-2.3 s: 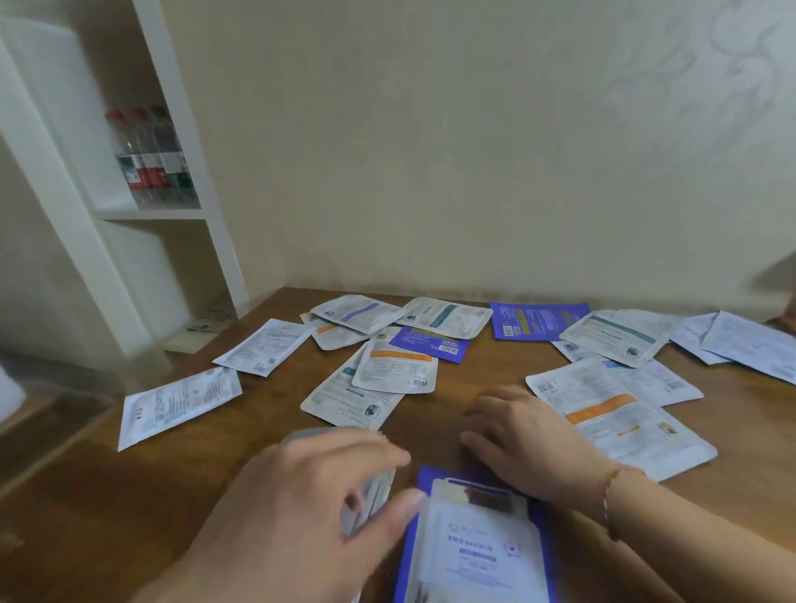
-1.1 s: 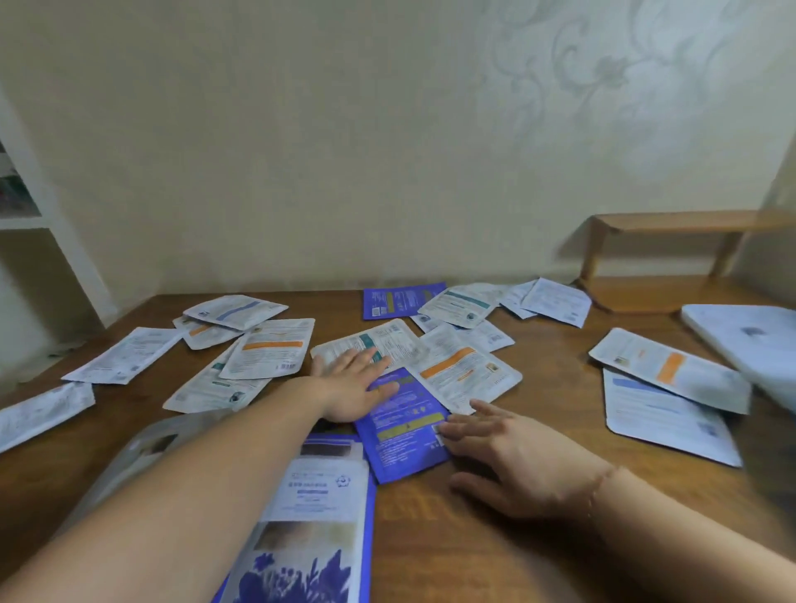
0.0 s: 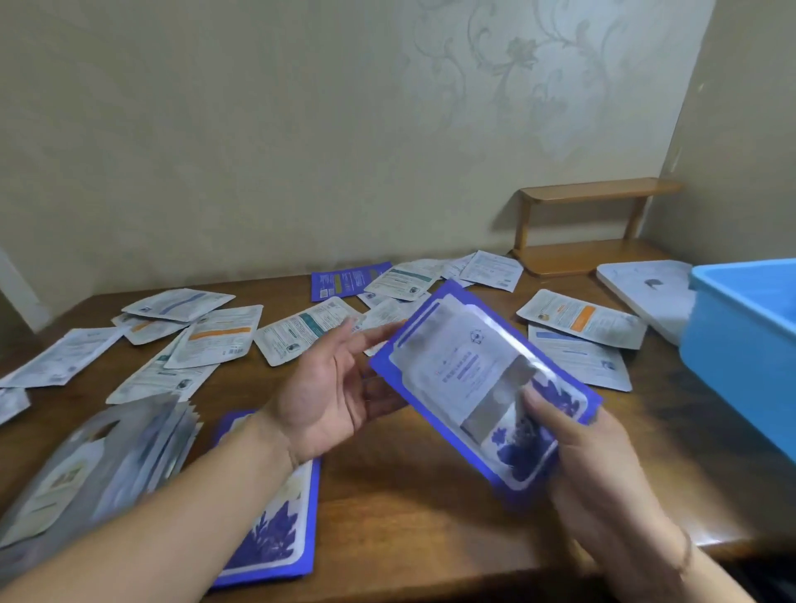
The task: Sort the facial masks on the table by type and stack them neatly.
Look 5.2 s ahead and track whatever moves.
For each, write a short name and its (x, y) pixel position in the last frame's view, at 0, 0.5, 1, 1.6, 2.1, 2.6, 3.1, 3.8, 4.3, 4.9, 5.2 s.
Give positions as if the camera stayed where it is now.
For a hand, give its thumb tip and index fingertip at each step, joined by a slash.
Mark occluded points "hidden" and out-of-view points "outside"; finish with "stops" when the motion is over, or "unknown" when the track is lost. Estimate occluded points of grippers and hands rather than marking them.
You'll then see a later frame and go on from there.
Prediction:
purple floral mask packet: (483, 385) (256, 444) (191, 502) (202, 482) (233, 470) (233, 470) (233, 470) (233, 470) (233, 470) (233, 470) hidden
purple floral mask packet: (348, 282) (348, 282) (348, 282) (348, 282) (348, 282) (360, 281) (370, 309) (402, 459) (430, 535) (362, 426) (268, 477)
orange illustrated mask packet: (402, 338) (402, 338) (402, 338) (402, 338) (399, 346) (461, 381) (494, 400) stops
white mask packet with teal stripe: (307, 329) (307, 329) (307, 329) (307, 329) (297, 324) (279, 307) stops
white mask packet with teal stripe: (405, 279) (405, 279) (405, 279) (405, 279) (405, 279) (452, 316) (457, 312) stops
blue-striped illustrated mask packet: (388, 307) (388, 307) (388, 307) (388, 307) (388, 307) (410, 329) (427, 336) (448, 346) stops
left hand: (372, 325)/(413, 332) (268, 372)/(277, 359) (273, 411)/(281, 396) (275, 393)/(281, 381) (283, 344)/(292, 316) (346, 296)/(344, 274) (352, 331)/(364, 307) (351, 398)/(381, 385) (377, 535)/(402, 468) (307, 494)/(296, 451) (207, 576)/(195, 509)
right hand: (516, 393)/(514, 377) (320, 484)/(334, 415) (230, 564)/(266, 464) (256, 518)/(249, 530) (361, 321)/(373, 287) (437, 392)/(437, 357) (365, 334)/(376, 312) (417, 513)/(430, 497) (465, 578)/(440, 569) (353, 343)/(345, 325) (268, 397)/(263, 384)

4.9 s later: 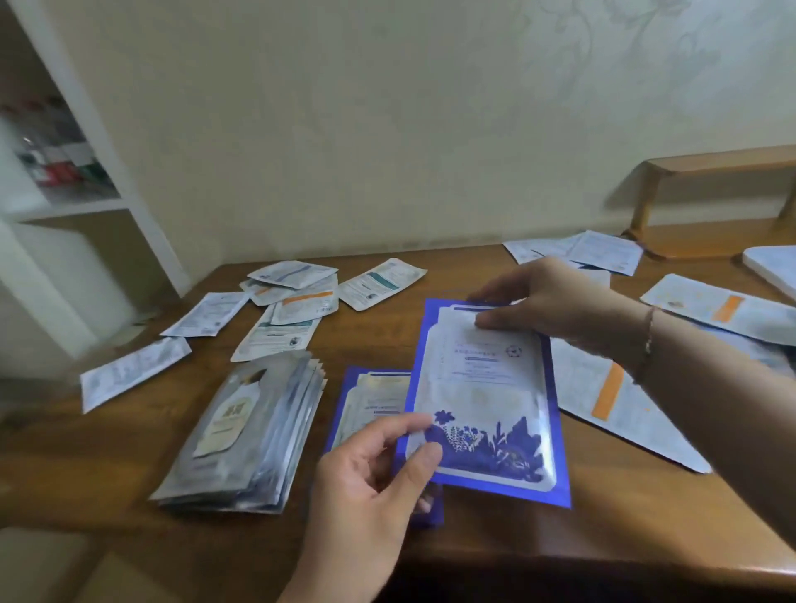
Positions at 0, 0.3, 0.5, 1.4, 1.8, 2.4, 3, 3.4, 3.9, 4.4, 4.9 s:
purple floral mask packet: (485, 398) (387, 434) (380, 445) (377, 445) (367, 441) stops
stack of purple mask packets: (371, 416) (371, 424) (371, 428) (372, 448) stops
orange illustrated mask packet: (616, 398) (616, 398) (616, 398) (616, 398) (616, 398) (600, 455) (604, 451) (527, 460) (516, 461) (507, 455) (516, 453)
orange illustrated mask packet: (724, 308) (724, 308) (724, 308) (724, 308) (724, 308) (724, 308) (724, 308) (724, 308) (724, 308) (724, 308) (708, 303)
left hand: (453, 451)/(435, 411) (360, 509)/(343, 451) (360, 523)/(342, 475) (356, 526)/(321, 454) (362, 539)/(323, 460) outside/(565, 484) (579, 506)/(518, 391) (514, 538)/(514, 516) (530, 521)/(550, 495) (541, 530)/(548, 491) (550, 491)/(488, 450)
right hand: (475, 317)/(467, 299) (385, 363)/(379, 350) (375, 371)/(371, 357) (407, 403)/(411, 370) (389, 435)/(390, 403) (619, 572)/(624, 484) (661, 405)/(658, 381) (504, 391)/(495, 375) (494, 429)/(466, 381) (522, 387)/(515, 340) (698, 320)/(699, 320)

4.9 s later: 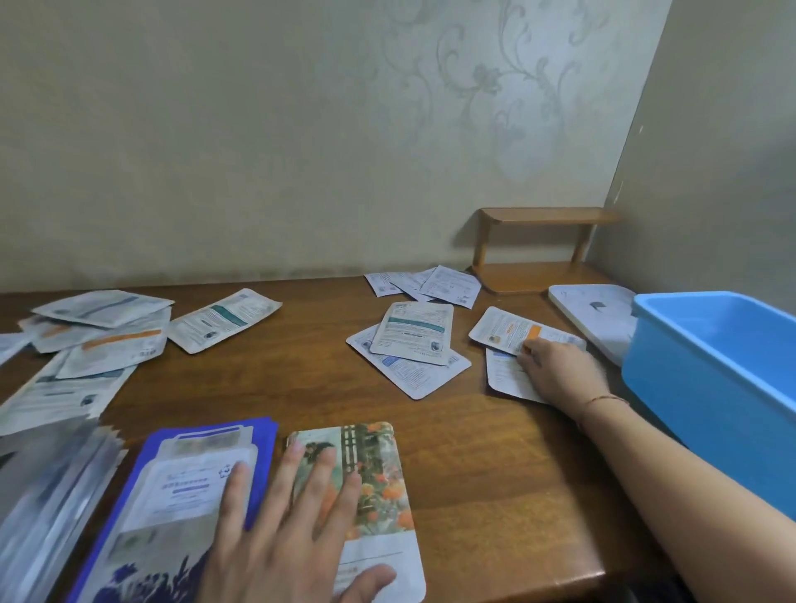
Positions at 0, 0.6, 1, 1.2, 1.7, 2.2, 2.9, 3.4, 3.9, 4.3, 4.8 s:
purple floral mask packet: (177, 522) (177, 522) (177, 522) (177, 522) (177, 522) (177, 522) (177, 522) (177, 522) (177, 522) (188, 526) (16, 573)
stack of purple mask packets: (177, 526) (177, 526) (177, 526) (177, 526) (177, 526) (177, 526) (177, 526) (177, 526) (177, 526) (190, 530) (18, 578)
stack of silver mask packets: (44, 504) (44, 504) (44, 504) (44, 504) (44, 504) (44, 504) outside outside outside stops
orange illustrated mask packet: (354, 510) (338, 504) (338, 504) (338, 504) hidden hidden hidden hidden hidden hidden hidden
orange illustrated mask packet: (525, 334) (506, 514) (480, 468) (409, 495) (356, 514) (322, 533) stops
left hand: (381, 551)/(329, 509) outside/(454, 503) (446, 434)/(422, 371) (374, 443)/(360, 356) (318, 462)/(306, 412) outside outside outside outside outside/(198, 577) outside
right hand: (518, 350)/(520, 349) (550, 571)/(538, 550) (546, 430)/(527, 429) (453, 478)/(456, 419) (391, 487)/(377, 463) (9, 424)/(76, 403) outside/(37, 460) outside (126, 436)/(147, 409) (205, 441)/(204, 419) (69, 465)/(77, 450)

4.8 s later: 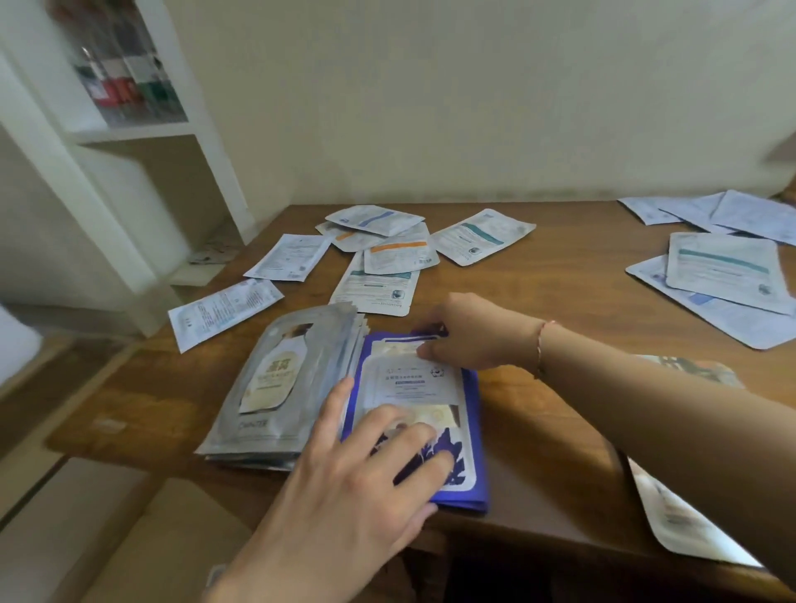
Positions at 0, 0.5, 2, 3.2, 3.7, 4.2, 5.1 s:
purple floral mask packet: (414, 416) (406, 404) (394, 411) stops
stack of purple mask packets: (417, 420) (409, 408) (394, 414) stops
orange illustrated mask packet: (690, 485) (690, 485) (553, 432) (533, 410) stops
orange illustrated mask packet: (399, 250) (399, 250) (399, 250) (397, 251) (516, 303) (793, 401) outside
left hand: (425, 520)/(434, 467) (410, 532)/(475, 498) (543, 537)/(566, 512) (529, 487)/(520, 464) (687, 492)/(677, 461) outside/(790, 352) outside
right hand: (417, 344)/(409, 334) (427, 343)/(409, 327) (557, 347)/(544, 339) (428, 287)/(428, 271) (608, 336)/(579, 318) outside outside

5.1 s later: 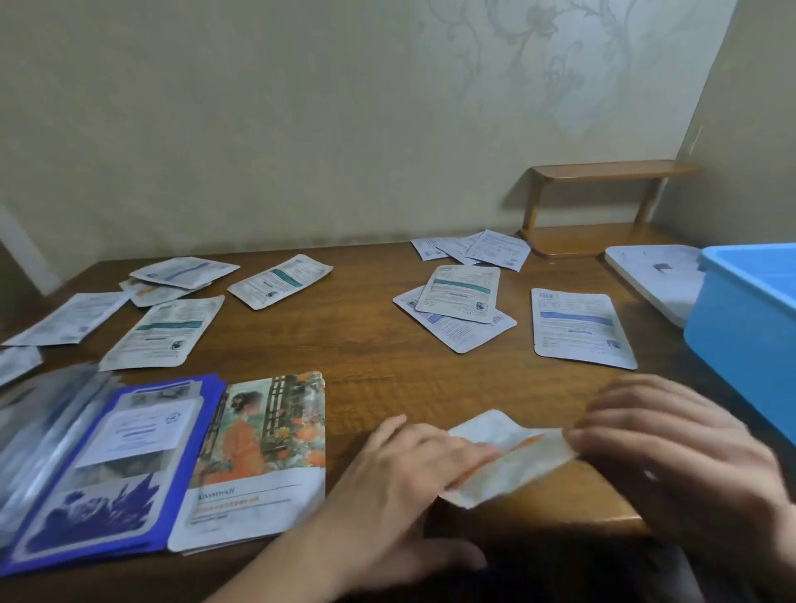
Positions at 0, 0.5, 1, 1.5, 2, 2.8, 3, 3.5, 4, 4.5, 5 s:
orange illustrated mask packet: (507, 458) (288, 425) (213, 343) (267, 397) (273, 421) (280, 450) (281, 457) (260, 382) stops
orange illustrated mask packet: (152, 292) (152, 292) (152, 292) (152, 292) (152, 292) (152, 292) (152, 292) (152, 292) (152, 280) (165, 277) (211, 254)
white mask packet with blue stripe: (184, 271) (184, 271) (184, 271) (184, 271) (184, 271) (184, 271) (184, 271) (184, 271) (212, 265) (233, 255) (236, 259)
left hand: (500, 533)/(497, 443) (263, 503)/(256, 451) (77, 422)/(145, 362) (215, 349)/(230, 346) (228, 365)/(225, 332) (261, 542)/(272, 476) (257, 548)/(271, 485) (143, 399)/(185, 375) (149, 301)/(140, 272) (164, 289)/(172, 288) (155, 246)/(148, 249)
right hand: (575, 442)/(562, 431) (315, 332)/(311, 332) (308, 323)/(298, 329) (309, 354)/(311, 352) (289, 437)/(310, 376) (235, 397)/(235, 372) (230, 404)/(235, 380) (195, 350)/(206, 337) (196, 284)/(208, 284) (181, 289)/(170, 255) (229, 257)/(216, 261)

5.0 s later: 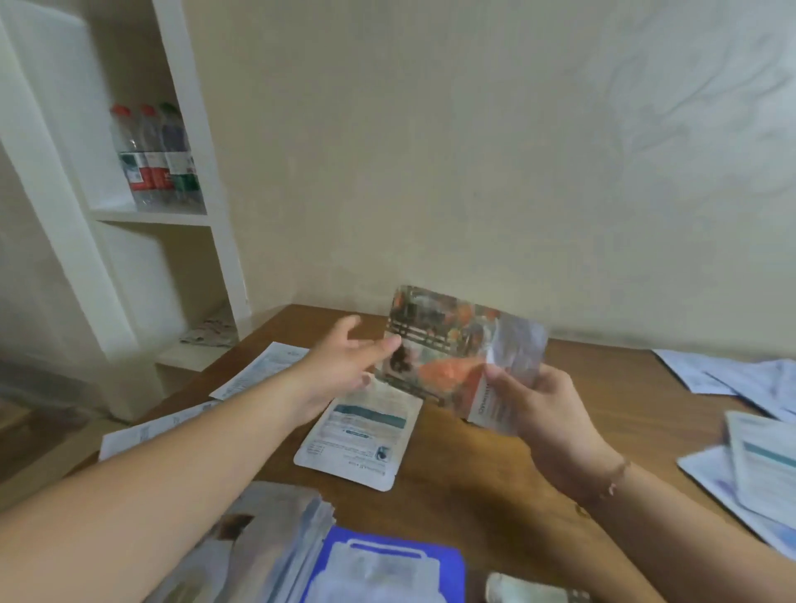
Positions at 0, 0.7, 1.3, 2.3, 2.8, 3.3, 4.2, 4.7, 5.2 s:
orange illustrated mask packet: (463, 358) outside outside outside stops
white mask packet with teal stripe: (765, 464) (765, 464) (765, 464) outside (780, 478) outside stops
blue-striped illustrated mask packet: (740, 500) (740, 500) (740, 500) outside outside outside outside outside outside
left hand: (399, 336)/(374, 325) (594, 584)/(618, 573) outside outside outside outside outside outside unknown
right hand: (486, 367)/(470, 370) outside outside outside outside unknown

